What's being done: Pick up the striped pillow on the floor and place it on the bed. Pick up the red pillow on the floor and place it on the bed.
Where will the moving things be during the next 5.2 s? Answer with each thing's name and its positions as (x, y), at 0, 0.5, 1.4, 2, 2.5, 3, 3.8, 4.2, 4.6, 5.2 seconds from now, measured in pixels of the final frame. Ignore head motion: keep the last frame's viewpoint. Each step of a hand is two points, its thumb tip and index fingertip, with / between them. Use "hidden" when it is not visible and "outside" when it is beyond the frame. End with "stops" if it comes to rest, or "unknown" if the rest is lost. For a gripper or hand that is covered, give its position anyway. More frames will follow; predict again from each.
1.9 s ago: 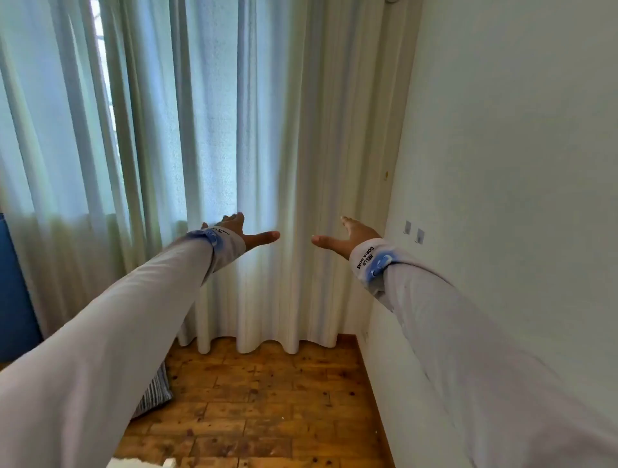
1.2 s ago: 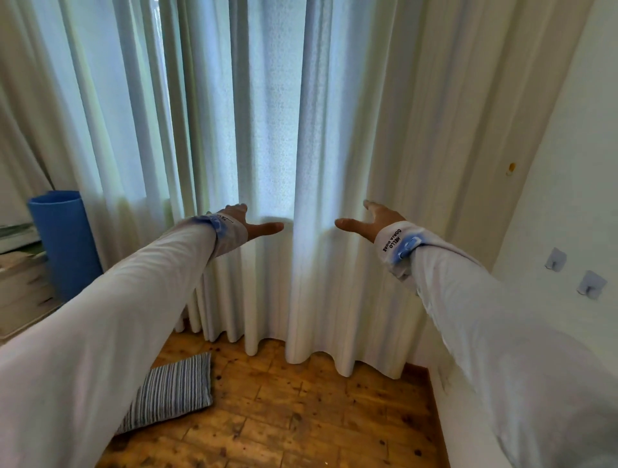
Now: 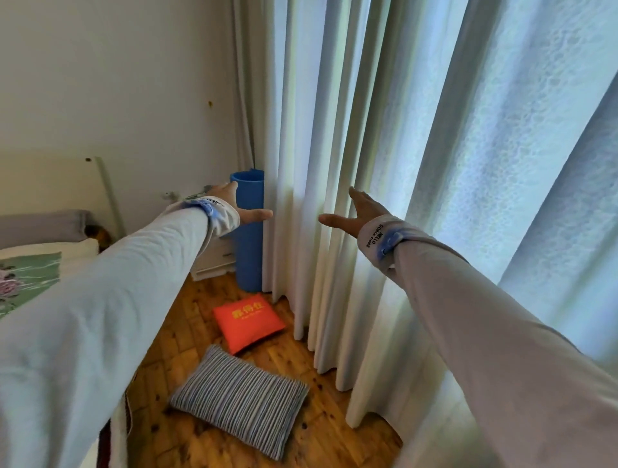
striped pillow: (241, 400) (241, 400) (241, 400) (243, 399) (239, 377) (219, 311) (36, 358) outside outside outside
left hand: (271, 214)/(231, 183) (248, 227)/(219, 209) (229, 307)/(206, 301) (218, 397)/(197, 419) (208, 369)/(193, 394) (181, 305)/(164, 332) outside outside (1, 353)/outside (182, 231)/(150, 235)
right hand: (320, 216)/(351, 186) (278, 214)/(295, 197) (234, 296)/(239, 281) (245, 378)/(255, 369) (240, 354)/(247, 349) (222, 288)/(230, 287) (32, 325)/(47, 321) outside (35, 330)/(39, 319) (196, 226)/(208, 218)

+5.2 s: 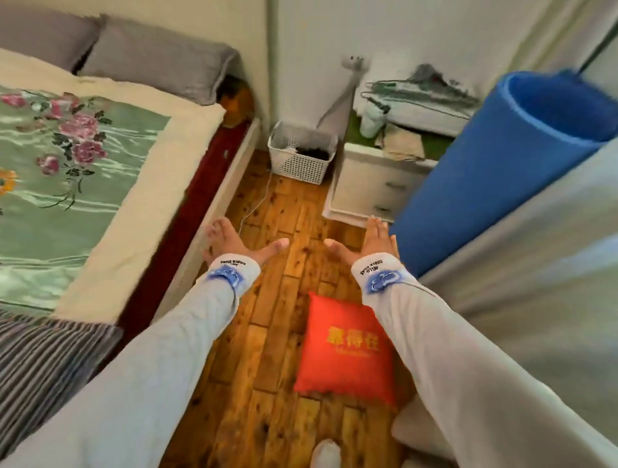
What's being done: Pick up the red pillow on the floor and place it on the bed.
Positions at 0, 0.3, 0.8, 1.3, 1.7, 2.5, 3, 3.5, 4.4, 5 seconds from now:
red pillow with yellow lettering: (348, 349) (348, 349) (348, 349) (348, 349) (347, 350) (342, 319) (314, 289) (180, 255) (37, 258) (91, 252)
left hand: (285, 241)/(218, 215) (373, 246)/(316, 209) (379, 284)/(339, 248) (346, 328)/(321, 307) (335, 324)/(309, 310) (323, 291)/(297, 281) (281, 257)/(253, 258) (124, 231)/(99, 248) (14, 295)/outside (57, 209)/(3, 225)
right hand: (327, 239)/(373, 214) (415, 244)/(460, 226) (416, 288)/(453, 276) (373, 335)/(395, 331) (373, 337)/(396, 337) (370, 299)/(387, 294) (344, 254)/(362, 247) (192, 207)/(222, 196) (48, 269)/(61, 235) (88, 210)/(117, 174)

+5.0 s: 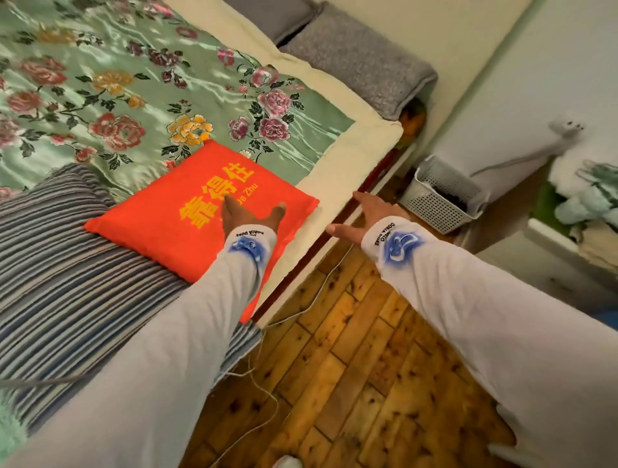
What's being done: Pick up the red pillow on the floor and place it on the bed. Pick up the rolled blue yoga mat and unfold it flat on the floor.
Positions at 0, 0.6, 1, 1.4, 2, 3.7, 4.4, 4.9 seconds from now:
blue yoga mat: (606, 349) (606, 349) (606, 349) outside outside (390, 341) (411, 339) (430, 350)
left hand: (282, 202)/(224, 195) outside outside outside outside unknown
right hand: (325, 223)/(352, 189) outside outside outside outside (301, 316)/(314, 294) (331, 329)/(337, 301) (370, 348)/(385, 318)

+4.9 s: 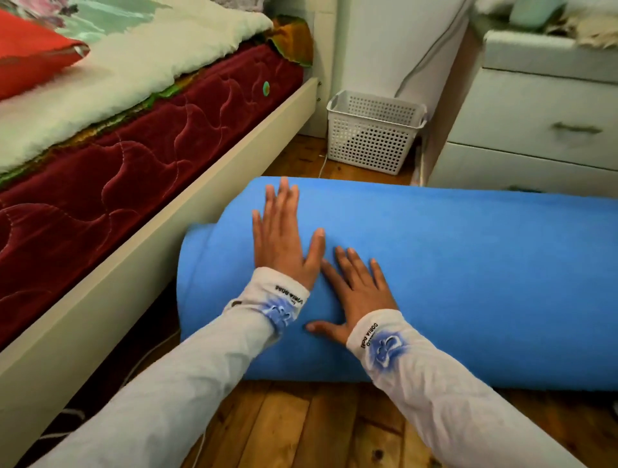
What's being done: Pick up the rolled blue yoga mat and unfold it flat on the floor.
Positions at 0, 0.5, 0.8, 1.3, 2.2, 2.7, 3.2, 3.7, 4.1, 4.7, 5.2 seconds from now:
blue yoga mat: (425, 280) (426, 307) (416, 308) (464, 305) hidden hidden hidden hidden hidden hidden (361, 373)
left hand: (319, 228)/(290, 188) (418, 223)/(393, 192) (412, 222)/(384, 214) (458, 310)/(427, 242) unknown
right hand: (304, 325)/(322, 263) (313, 413)/(320, 338) (434, 240)/(471, 200) outside unknown

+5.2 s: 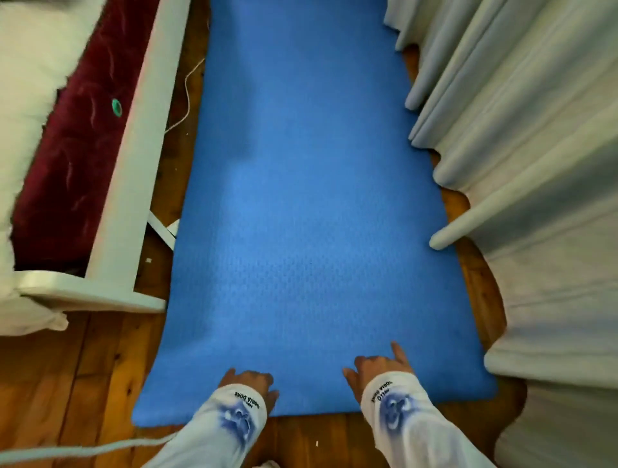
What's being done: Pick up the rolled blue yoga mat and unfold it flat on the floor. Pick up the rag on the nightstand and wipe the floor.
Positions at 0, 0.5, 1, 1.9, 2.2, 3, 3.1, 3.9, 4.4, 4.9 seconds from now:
left hand: (275, 388)/(270, 377) (289, 44)/outside unknown
right hand: (344, 365)/(358, 369) (495, 238)/(526, 144) unknown

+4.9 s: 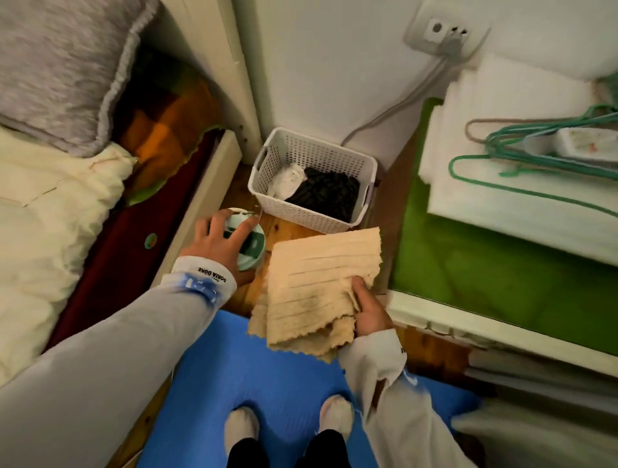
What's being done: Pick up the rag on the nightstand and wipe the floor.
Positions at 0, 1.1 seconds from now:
beige rag: (317, 291) (286, 279)
pale green lidded bottle: (241, 241) (239, 277)
left hand: (258, 267)/(255, 214) (246, 302)/(238, 266)
right hand: (343, 266)/(331, 273) (268, 281)/(278, 261)

